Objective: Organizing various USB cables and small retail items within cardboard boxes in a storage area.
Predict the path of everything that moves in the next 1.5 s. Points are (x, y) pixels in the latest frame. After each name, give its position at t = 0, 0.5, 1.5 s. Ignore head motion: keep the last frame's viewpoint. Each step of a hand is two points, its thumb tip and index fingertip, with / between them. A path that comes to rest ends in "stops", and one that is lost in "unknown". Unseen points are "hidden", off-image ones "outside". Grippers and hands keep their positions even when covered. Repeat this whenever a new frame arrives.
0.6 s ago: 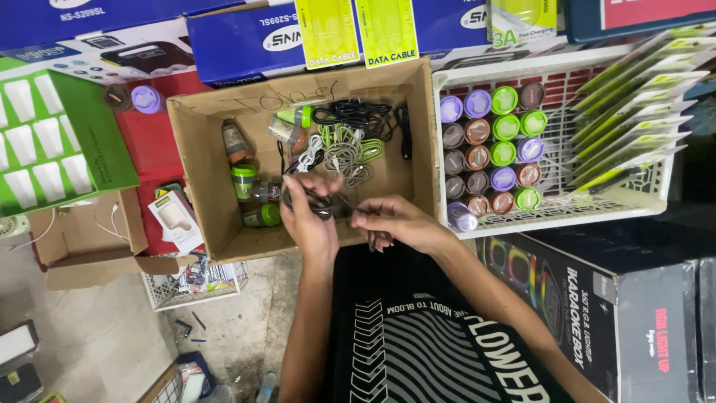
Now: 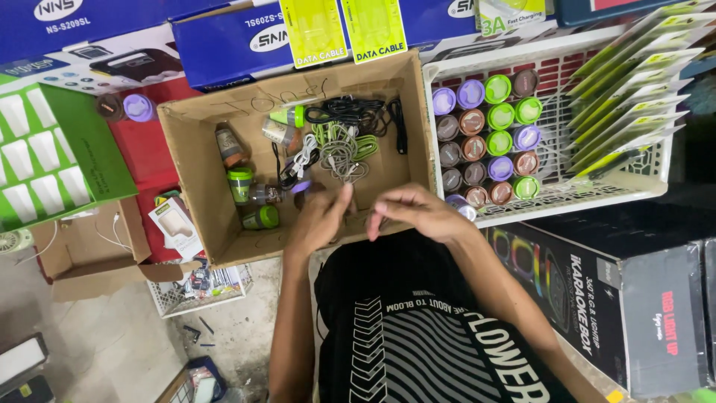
coiled dark brown USB cable: (325, 201) (332, 197) (345, 209)
left hand: (351, 189)/(348, 209) (365, 208)/(338, 169) (335, 190)/(355, 193)
right hand: (378, 206)/(375, 229) (363, 195)/(359, 196) (360, 209)/(361, 194)

